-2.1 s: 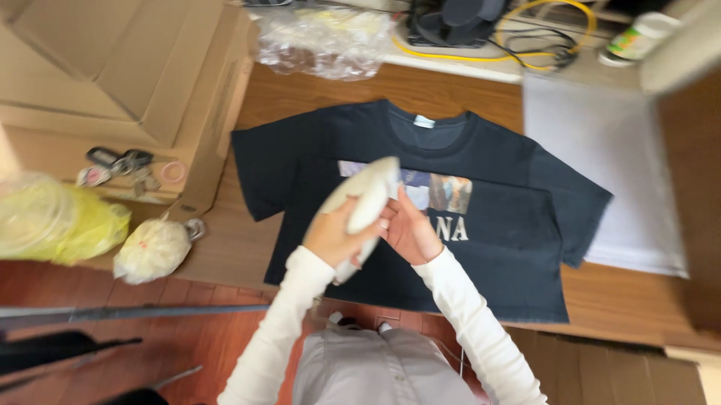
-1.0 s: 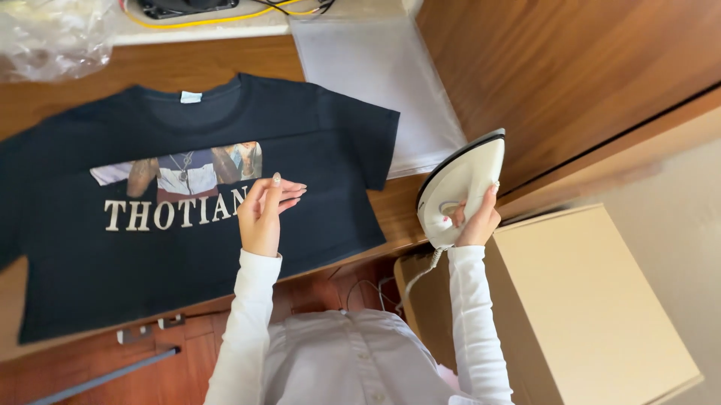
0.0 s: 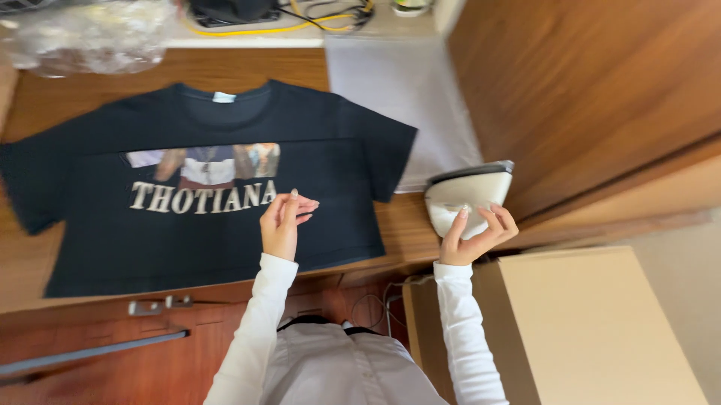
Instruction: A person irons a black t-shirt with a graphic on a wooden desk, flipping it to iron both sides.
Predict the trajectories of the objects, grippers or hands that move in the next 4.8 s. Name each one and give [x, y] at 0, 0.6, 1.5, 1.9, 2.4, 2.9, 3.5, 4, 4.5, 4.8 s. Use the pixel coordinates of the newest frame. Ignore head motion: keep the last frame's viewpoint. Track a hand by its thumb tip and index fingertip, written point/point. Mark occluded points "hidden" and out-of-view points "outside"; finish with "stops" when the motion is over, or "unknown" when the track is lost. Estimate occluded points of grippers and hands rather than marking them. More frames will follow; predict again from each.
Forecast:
black graphic t-shirt: [214, 191] [214, 191] [220, 186] [196, 205] [219, 285] [209, 399] [215, 399] outside outside outside
left hand: [295, 193]/[307, 202] [205, 152]/[199, 144] [179, 129]/[168, 119] [142, 169]/[137, 159] [156, 279]/[160, 300] [135, 344]/[148, 344] [234, 318]/[241, 310] [233, 334]/[262, 330] [225, 331]/[262, 335] [257, 382]/[243, 339]
right hand: [466, 209]/[479, 210] [280, 152]/[290, 136] [326, 130]/[322, 112] [330, 154]/[320, 148] [348, 241]/[346, 249] [329, 297]/[346, 316] [259, 311]/[261, 309] [252, 343]/[246, 337] [250, 346]/[243, 331] [258, 369]/[243, 362]

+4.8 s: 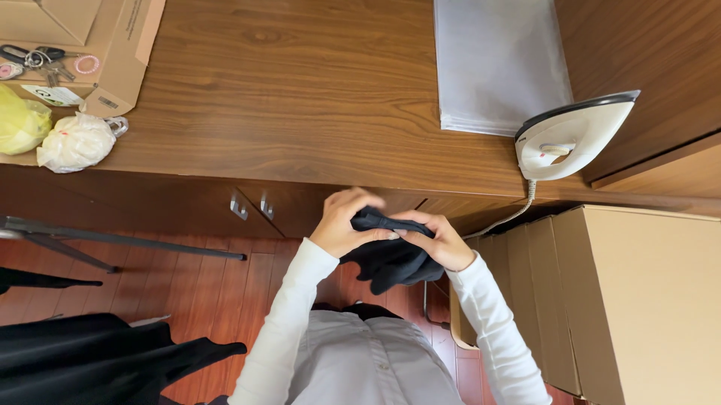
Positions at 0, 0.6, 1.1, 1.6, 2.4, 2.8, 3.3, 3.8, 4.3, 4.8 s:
black graphic t-shirt: [392, 253] [378, 249] [382, 249] [384, 223] [374, 221] [373, 191] [352, 90] [363, 73] [361, 87] [361, 99]
left hand: [397, 237]/[385, 204] [422, 236]/[413, 235] [392, 219]/[381, 217] [271, 194]/[268, 190] [252, 181]/[257, 173] [239, 145]/[240, 135] [244, 13]/[250, 7] outside [329, 3]/outside [342, 20]/[331, 4]
right hand: [396, 230]/[385, 221] [404, 216]/[419, 215] [411, 222]/[403, 222] [513, 186]/[508, 183] [503, 193]/[500, 188] [499, 159]/[499, 154] [482, 30]/[477, 22] outside [397, 31]/[406, 12] [386, 32]/[400, 16]

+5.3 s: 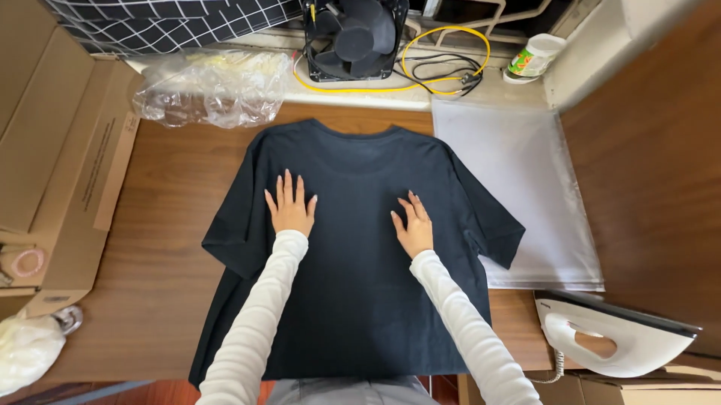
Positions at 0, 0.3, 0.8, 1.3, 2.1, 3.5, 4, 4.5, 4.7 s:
left hand: [316, 197]/[301, 178] [286, 201]/[265, 183] [253, 207]/[231, 184] [222, 192]/[209, 184] [162, 186]/[141, 170] [225, 166]/[214, 147] [209, 170]/[199, 150] [262, 168]/[249, 149] [250, 171]/[235, 150]
right hand: [392, 214]/[400, 200] [375, 217]/[385, 198] [316, 213]/[324, 193] [309, 212]/[318, 193] [310, 210]/[319, 192] [240, 160]/[243, 142] [281, 142]/[293, 122] [291, 172]/[295, 148] [355, 160]/[362, 142]

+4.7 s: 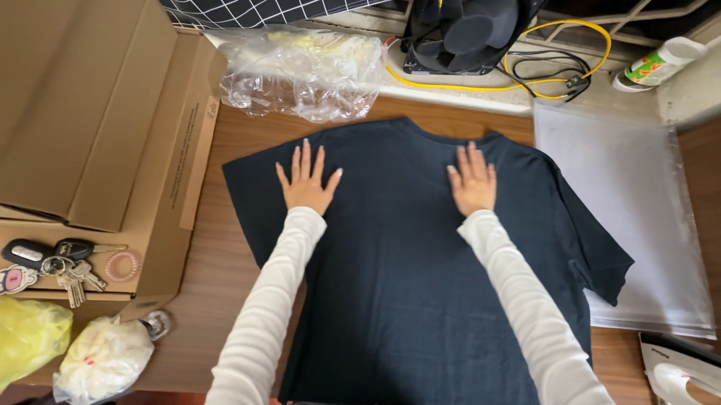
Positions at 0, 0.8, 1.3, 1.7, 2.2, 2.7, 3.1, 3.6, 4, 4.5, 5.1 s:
black graphic t-shirt: [434, 264] [434, 264] [434, 264] [426, 265] [402, 255] [402, 255] [402, 255] [402, 255] [402, 255] [406, 250] [448, 284]
left hand: [340, 174]/[322, 149] [398, 200]/[382, 176] [456, 194]/[446, 171] [531, 212]/[526, 188] [553, 193]/[554, 174] [553, 185]/[550, 167] [584, 205]/[583, 185] [519, 216]/[524, 197] [489, 237]/[479, 214] [545, 298]/[538, 269] [550, 314]/[551, 287]
right hand: [450, 170]/[459, 149] [515, 176]/[527, 158] [532, 190]/[548, 171] [552, 220]/[574, 212] [553, 192]/[563, 173] [611, 221]/[634, 208] [608, 233]/[630, 220] [523, 244]/[529, 225] [571, 313]/[582, 292] [558, 269]/[563, 271] [555, 324]/[565, 303]

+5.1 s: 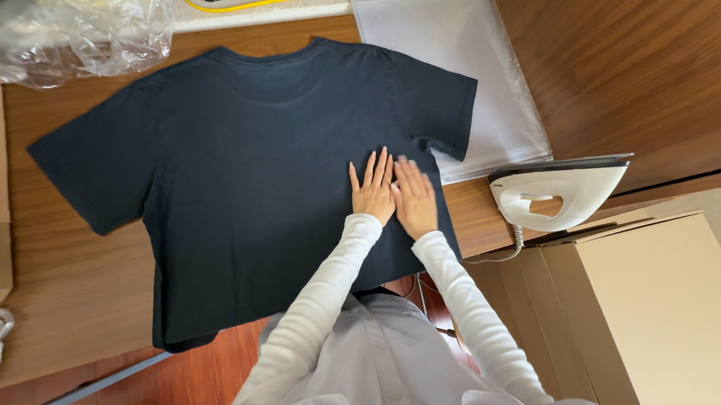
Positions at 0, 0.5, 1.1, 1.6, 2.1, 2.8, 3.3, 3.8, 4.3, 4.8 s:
black graphic t-shirt: [293, 186] [293, 186] [293, 186] [293, 186] [293, 186] [293, 186] [293, 186] [308, 175] [292, 178] [291, 181]
left hand: [397, 182]/[393, 158] [400, 246]/[397, 217] [361, 224]/[344, 200] [203, 274]/[181, 259] [338, 240]/[318, 216] [149, 280]/[125, 268] [202, 232]/[181, 211] [173, 202]/[161, 210] [150, 216]/[135, 217] [236, 181]/[210, 162]
right hand: [395, 186]/[396, 163] [426, 196]/[434, 174] [445, 222]/[463, 203] [361, 217]/[367, 193] [362, 217]/[366, 195] [337, 214]/[337, 195] [394, 206]/[400, 178] [362, 186]/[365, 163] [362, 182]/[365, 161] [324, 168]/[325, 141]

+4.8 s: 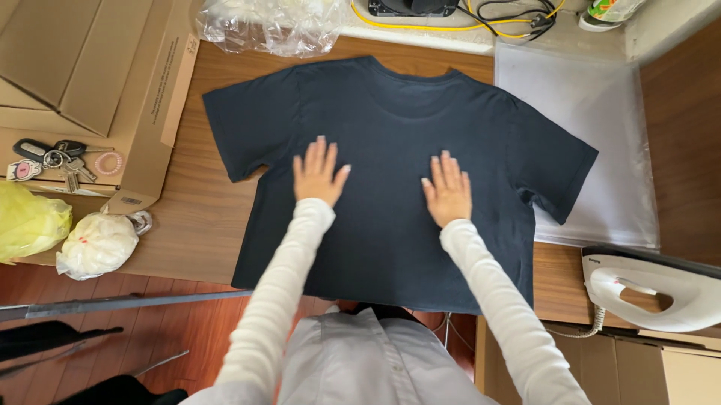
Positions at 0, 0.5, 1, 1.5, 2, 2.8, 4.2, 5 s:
left hand: [348, 168]/[334, 145] [336, 178]/[328, 156] [285, 193]/[273, 170] [355, 210]/[341, 189] [297, 230]/[283, 207] [392, 192]/[388, 167] [362, 83]/[349, 61] [374, 128]/[363, 108]
right hand: [424, 182]/[434, 159] [453, 177]/[464, 155] [453, 194]/[467, 173] [464, 215]/[475, 199] [499, 262]/[515, 242] [409, 203]/[415, 179] [452, 101]/[471, 78] [441, 118]/[457, 97]

